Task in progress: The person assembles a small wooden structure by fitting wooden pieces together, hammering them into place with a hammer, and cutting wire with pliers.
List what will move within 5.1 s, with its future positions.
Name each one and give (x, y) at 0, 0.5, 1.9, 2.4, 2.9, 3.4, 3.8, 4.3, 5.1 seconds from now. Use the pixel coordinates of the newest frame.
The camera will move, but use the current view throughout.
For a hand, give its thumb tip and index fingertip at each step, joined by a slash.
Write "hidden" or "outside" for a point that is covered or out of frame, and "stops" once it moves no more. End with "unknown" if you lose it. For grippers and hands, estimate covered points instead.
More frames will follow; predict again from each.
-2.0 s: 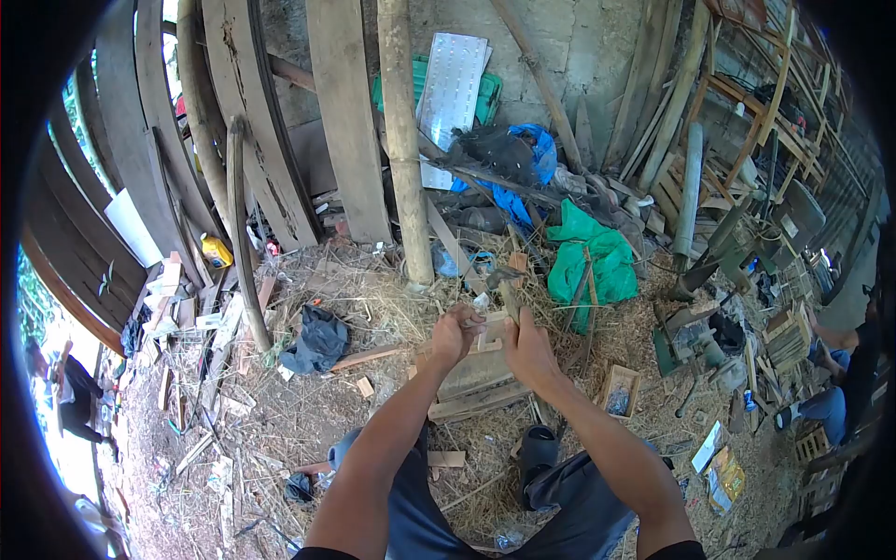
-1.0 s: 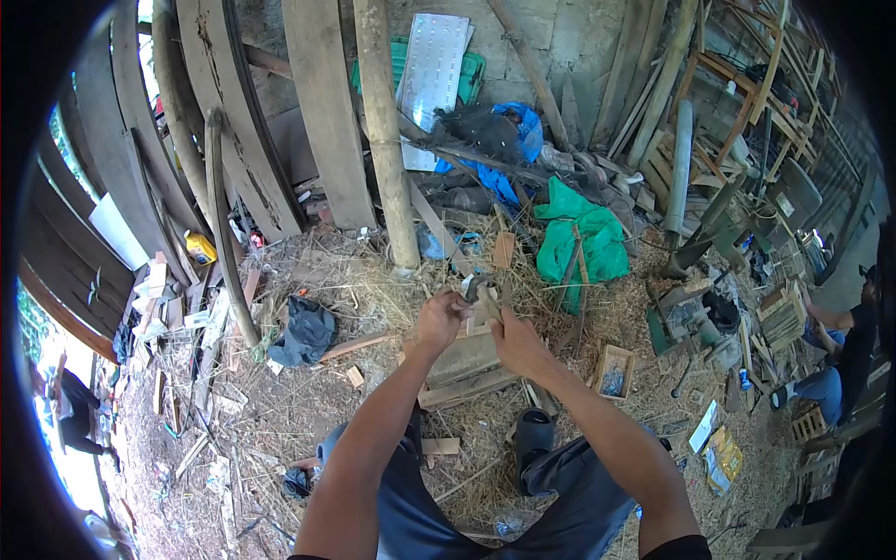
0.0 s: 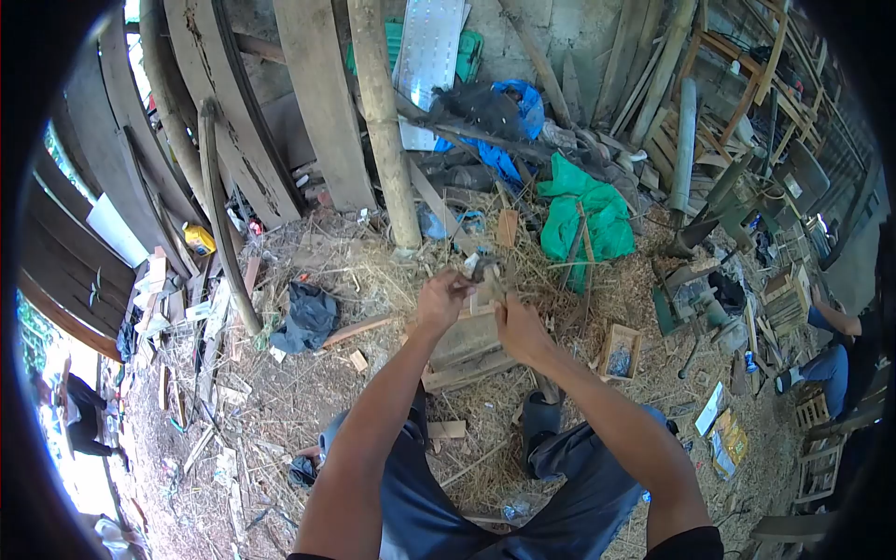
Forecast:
claw hammer with wooden handle: (497, 291) (504, 296) (520, 286) (505, 291) (525, 280) (499, 269) (488, 274) (487, 288) (493, 283)
right hand: (497, 305)/(507, 308) (500, 298)/(502, 308) (511, 289)/(512, 300) (500, 296)/(500, 309) (518, 283)/(514, 294) (502, 289)/(512, 290) (493, 294)/(503, 291) (490, 301)/(500, 298) (495, 300)/(504, 300)

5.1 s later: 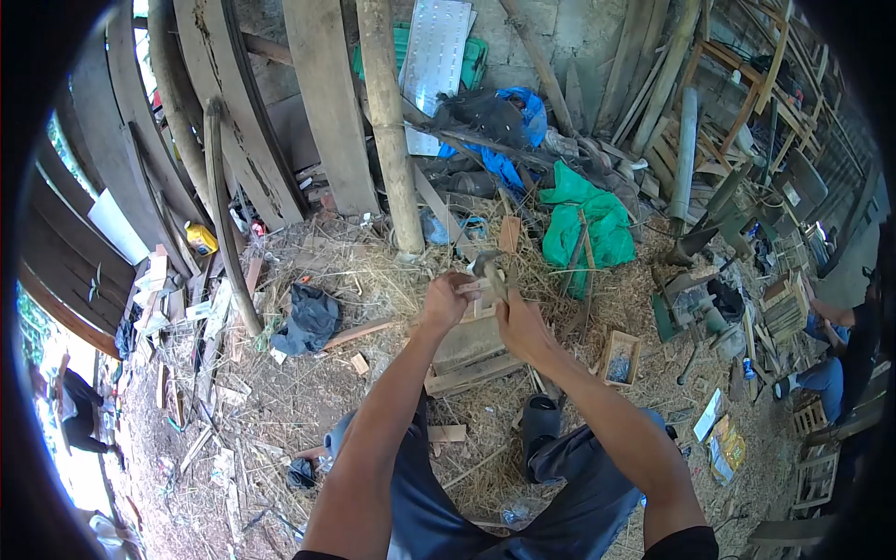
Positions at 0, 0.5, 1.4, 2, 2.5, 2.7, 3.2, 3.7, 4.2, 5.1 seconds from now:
claw hammer with wooden handle: (498, 287) (499, 284) (516, 275) (521, 288) (509, 296) (505, 299) (516, 291) (533, 283) (507, 298) (531, 285)
right hand: (500, 304)/(509, 305) (500, 304)/(508, 303) (512, 290)/(508, 304) (518, 291)/(516, 304) (506, 301)/(508, 314) (503, 300)/(504, 313) (507, 296)/(508, 309) (525, 286)/(521, 299) (503, 303)/(503, 315) (517, 294)/(515, 307)

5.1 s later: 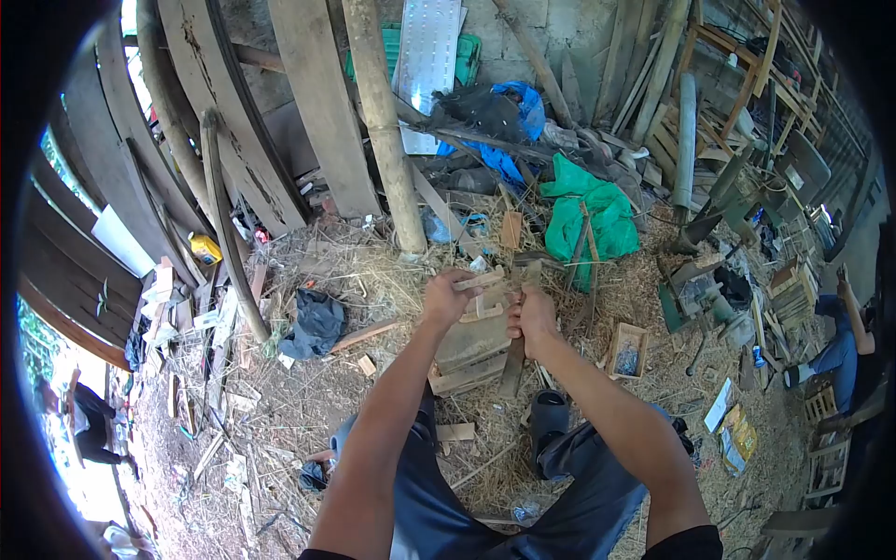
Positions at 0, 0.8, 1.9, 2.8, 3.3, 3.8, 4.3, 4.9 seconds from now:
claw hammer with wooden handle: (531, 281) (501, 285) (533, 256) (529, 308) (528, 308) (528, 302) (506, 315) (503, 315)
small wooden frame with wire bars: (480, 298) (479, 299) (500, 303) (494, 310) (475, 305) (465, 312) (456, 319) (455, 321)
left hand: (481, 292)/(472, 276) (480, 291)/(469, 278) (501, 282)/(494, 269) (491, 311)/(493, 297) (481, 309)/(480, 299) (461, 314)/(469, 298) (488, 325)/(476, 290) (490, 328)/(475, 291)
right hand: (517, 291)/(515, 305) (505, 303)/(516, 301) (523, 281)/(536, 262) (523, 313)/(531, 322) (525, 318)/(533, 326) (526, 310)/(533, 316) (505, 330)/(513, 332) (503, 327)/(512, 329)

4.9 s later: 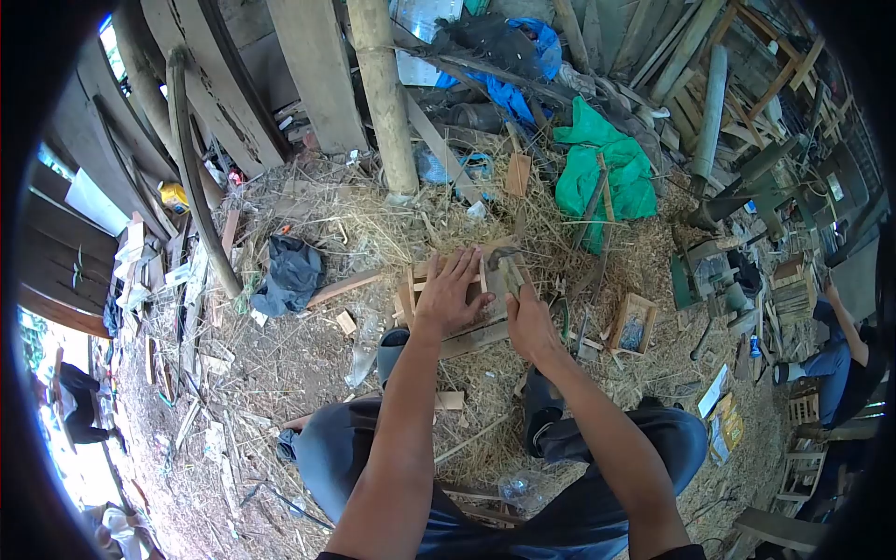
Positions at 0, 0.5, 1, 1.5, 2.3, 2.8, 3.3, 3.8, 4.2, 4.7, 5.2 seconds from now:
claw hammer with wooden handle: (511, 281) (510, 282) (539, 258) (534, 257) (515, 277) (530, 254) (539, 241) (538, 275) (531, 279) stops
small wooden frame with wire bars: (451, 284) (452, 282) (485, 273) (485, 263) (480, 269) (482, 264) (485, 263) (467, 288) (476, 282) (480, 278) (480, 272)
left hand: (493, 295)/(477, 248) (493, 295)/(477, 249) (479, 272)/(473, 246) (477, 258)/(471, 234) (475, 262)/(470, 246) (476, 260)/(470, 239) (480, 252)/(475, 235) (494, 274)/(493, 252) (469, 289)/(478, 257) (469, 278)/(476, 270) (471, 269)/(479, 259)
right hand: (510, 297)/(520, 300) (510, 299)/(518, 305) (535, 269)/(541, 281) (532, 281)/(532, 281) (516, 291)/(529, 294) (524, 290)/(534, 289) (531, 275)/(547, 267) (532, 292)/(545, 293) (529, 300)/(536, 297) stops

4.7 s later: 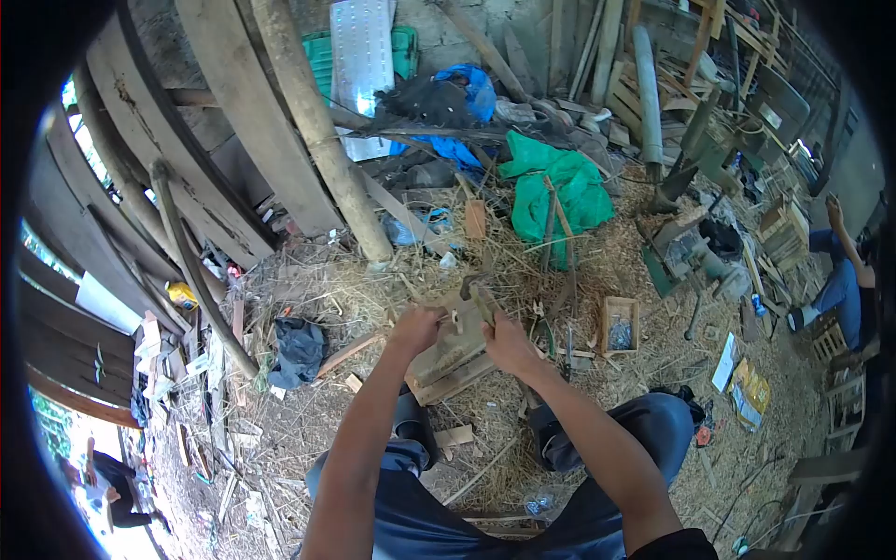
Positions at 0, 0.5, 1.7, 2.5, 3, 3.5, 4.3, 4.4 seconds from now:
claw hammer with wooden handle: (484, 309) (485, 312) (491, 316) (486, 326) (489, 325) (488, 318) (516, 231) (515, 222)
small wooden frame with wire bars: (448, 321) (447, 315) (441, 325) (453, 323) (455, 324) (458, 318) (446, 293) (446, 287)
left hand: (438, 323)/(444, 314) (439, 315)/(445, 305) (444, 330)/(439, 304) (453, 329)/(452, 313) (455, 329)/(455, 310) (456, 323)/(443, 290) (423, 250)/(434, 246) (423, 245)/(439, 242)
right hand: (487, 327)/(493, 317) (483, 325)/(492, 323) (491, 334)/(499, 333) (486, 341)/(495, 340) (490, 337)/(500, 340) (486, 331)/(492, 337) (492, 250)/(497, 251) (492, 244)/(495, 244)

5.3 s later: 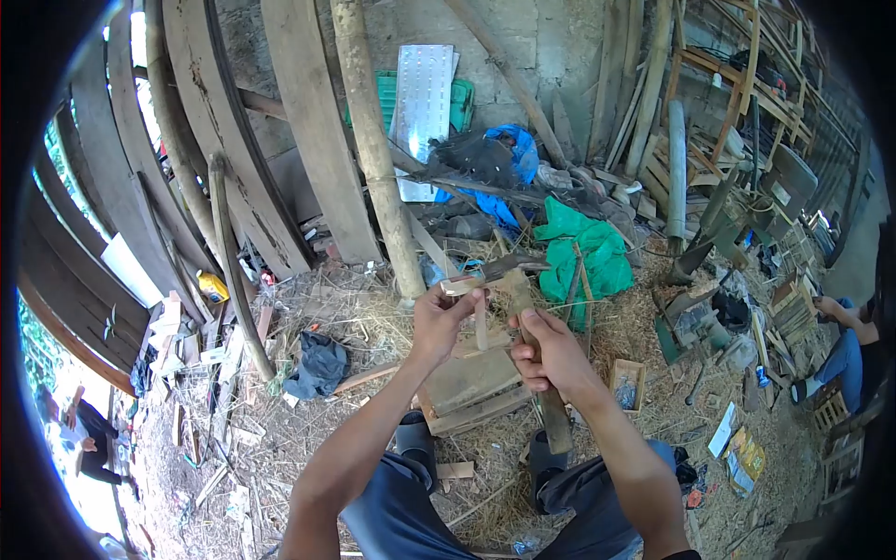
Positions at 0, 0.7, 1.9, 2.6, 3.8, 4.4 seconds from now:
claw hammer with wooden handle: (524, 308) (535, 296) (548, 286) (547, 292) (507, 350) (496, 352)
small wooden frame with wire bars: (477, 312) (479, 312) (482, 326) (486, 318) (473, 338) (474, 338)
left hand: (477, 290)/(476, 282) (480, 288)/(480, 284) (479, 286)/(485, 289) (473, 308)/(477, 305) (464, 334)/(466, 325) (462, 334)/(465, 324)
right hand: (534, 305)/(519, 322) (540, 297)/(528, 315) (552, 291)/(542, 311) (542, 305)/(544, 312) (497, 370)/(506, 362) (498, 370)/(506, 358)

